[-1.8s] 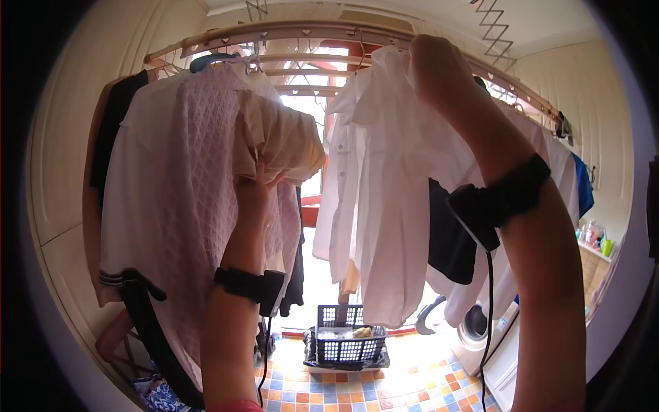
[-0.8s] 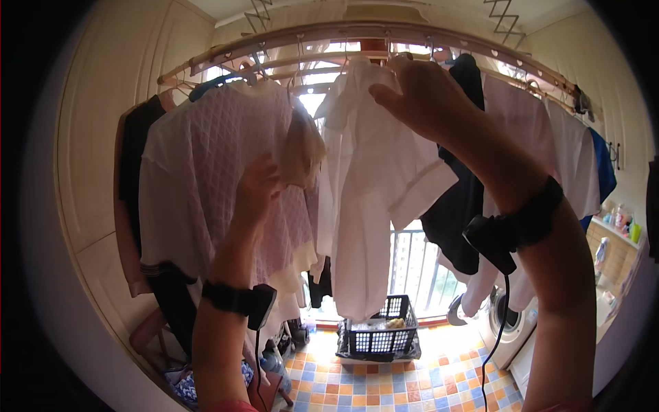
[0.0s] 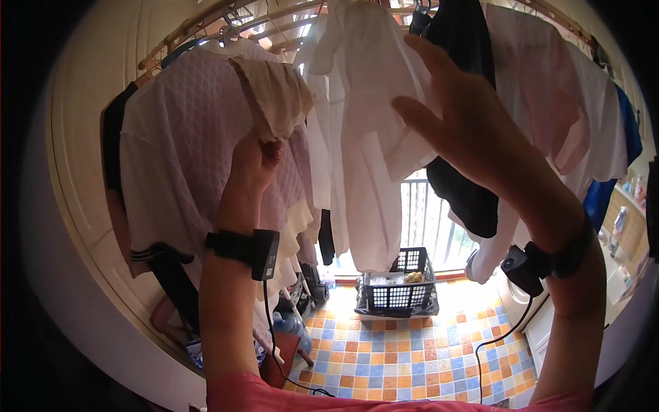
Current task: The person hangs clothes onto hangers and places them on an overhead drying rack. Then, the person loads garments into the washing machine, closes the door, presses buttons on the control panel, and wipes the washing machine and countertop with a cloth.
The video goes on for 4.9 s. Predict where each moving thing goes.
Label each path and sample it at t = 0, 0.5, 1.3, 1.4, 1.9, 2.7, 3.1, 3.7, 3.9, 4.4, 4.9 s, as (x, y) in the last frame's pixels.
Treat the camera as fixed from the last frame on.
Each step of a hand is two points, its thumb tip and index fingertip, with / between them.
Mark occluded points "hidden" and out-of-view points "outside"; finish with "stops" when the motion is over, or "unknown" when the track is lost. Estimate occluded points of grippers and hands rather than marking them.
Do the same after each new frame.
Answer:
beige underwear: (274, 98) (278, 94) (293, 105) (296, 103) (281, 86) (282, 104) (369, 291) (505, 352) (534, 358) (555, 363) (566, 333)
dark wire hanger: hidden hidden (304, 27) (305, 25) (287, 33) (275, 54) (351, 179) (546, 297) (568, 309) (588, 318) (588, 297)
left hand: (266, 124)/(272, 124) (266, 75)/(260, 69) (284, 58)/(283, 54) (286, 52)/(286, 47) (243, 84)/(246, 76) (239, 102)/(236, 96) (313, 221)/(321, 222) (482, 286)/(474, 286) (513, 302)/(508, 293) (562, 306)/(555, 327) (567, 278)/(566, 292)
right hand: (408, 101)/(417, 44) (424, 100)/(425, 36) (268, 37)/(283, 45) (277, 33)/(288, 44) (281, 45)/(285, 39) (282, 74)/(298, 79) (468, 271)/(453, 286) (594, 346)/(586, 364) (612, 347)/(602, 364) unknown

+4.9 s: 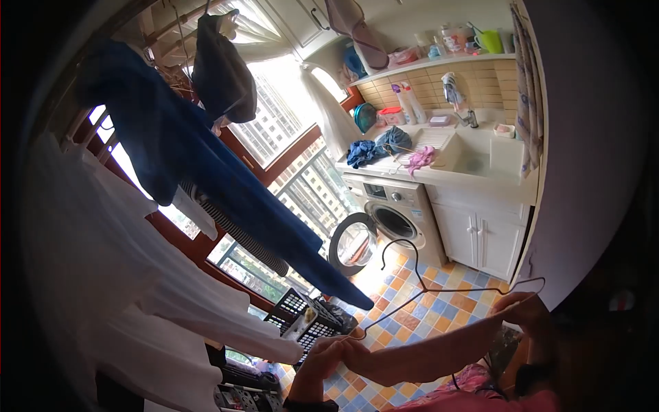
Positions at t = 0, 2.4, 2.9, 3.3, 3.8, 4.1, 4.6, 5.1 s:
beige underwear: (427, 354) hidden (257, 74) hidden hidden hidden hidden hidden
dark wire hanger: (426, 301) hidden (245, 62) hidden hidden hidden hidden hidden
gold wire hanger: (410, 157) (410, 157) (410, 157) (410, 157) (403, 161) (397, 150) (414, 154) (414, 151)

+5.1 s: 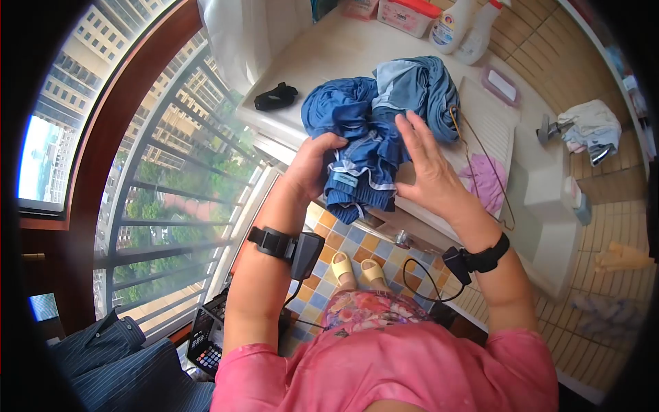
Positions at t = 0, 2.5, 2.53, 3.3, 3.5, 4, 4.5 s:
dark blue shorts with white pockets: (352, 144) (498, 131) (485, 140) (504, 90) (398, 310) (263, 339) (244, 337)
left hand: (344, 133)/(360, 129) (346, 257)/(351, 256) (344, 257)/(349, 256) (359, 182)/(384, 132) (277, 254)/(283, 205) (278, 324)/(264, 298) (269, 313)/(262, 298)
right hand: (398, 178)/(400, 114) (474, 167)/(474, 153) (465, 167)/(465, 153) unknown

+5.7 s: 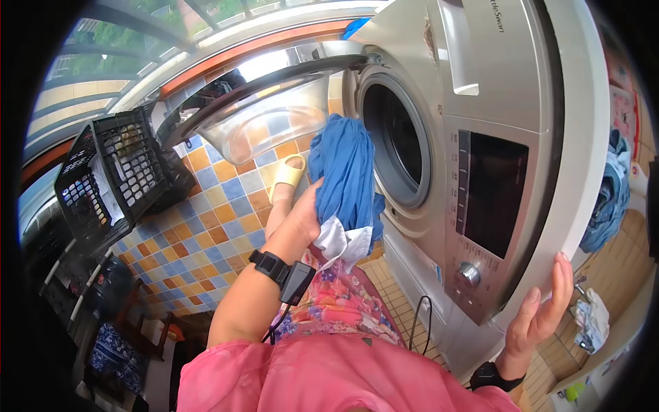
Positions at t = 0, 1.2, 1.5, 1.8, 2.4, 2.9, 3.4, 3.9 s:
light blue jeans: (608, 194) (608, 194) (608, 194) (606, 188) hidden hidden (331, 231) (392, 138)
left hand: (332, 172)/(354, 175) (406, 144)/(402, 127) (350, 199)/(343, 185) (340, 258)/(328, 220) unknown
right hand: (535, 291)/(557, 263) (504, 286)/(511, 268) (634, 265)/(648, 249) (623, 209)/(620, 204) unknown

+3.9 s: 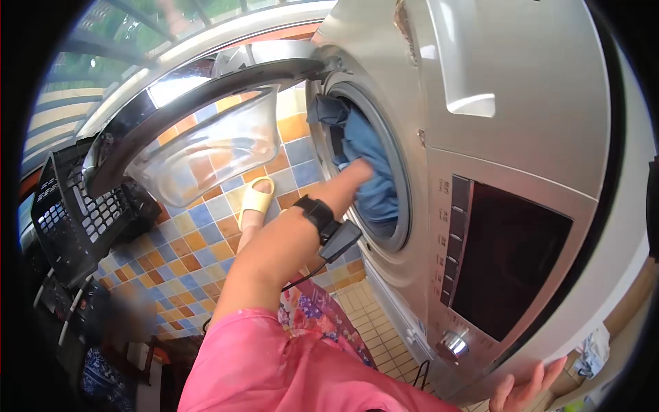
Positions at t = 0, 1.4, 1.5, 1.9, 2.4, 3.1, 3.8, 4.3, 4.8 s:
light blue jeans: (362, 165) (389, 157) (391, 156) hidden hidden hidden hidden hidden hidden
round washing machine door: (201, 129) (201, 129) (201, 129) (201, 129) (220, 129) (333, 204) hidden hidden hidden
left hand: (386, 170)/(393, 162) (400, 169)/(400, 152) (425, 190)/(432, 174) (374, 200)/(376, 187) (141, 116)/(127, 120) (393, 237)/(353, 229) (404, 263)/(406, 242) (424, 245)/(407, 235) unknown
right hand: (514, 373)/(541, 357) (504, 370)/(534, 360) (503, 369)/(533, 358) (504, 376)/(536, 359) (525, 383)/(551, 372) (533, 399)/(560, 394) (533, 382)/(547, 373) (520, 380)/(531, 373) unknown

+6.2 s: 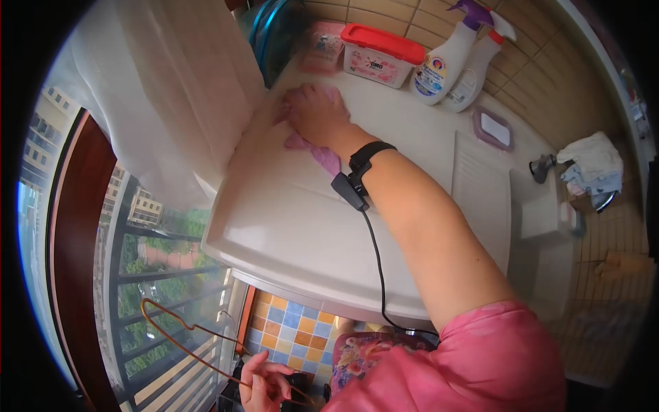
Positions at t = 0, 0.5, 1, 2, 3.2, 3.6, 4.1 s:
gold wire hanger: (221, 350) (222, 348) (390, 228) (306, 198) (333, 202) stops
pink-purple cloth: (314, 129) (368, 159) (455, 263) (464, 242) (543, 319) (449, 342) (372, 336)
left hand: (257, 370)/(266, 349) (280, 394)/(295, 364) (469, 334)/(484, 302) (281, 180)/(283, 174) (409, 395)/(401, 388) outside outside
right hand: (295, 115)/(291, 94) (346, 169)/(352, 135) (459, 287)/(460, 262) (459, 280)/(469, 250) (541, 327)/(549, 320) (464, 355)/(461, 352) (362, 345)/(345, 339)

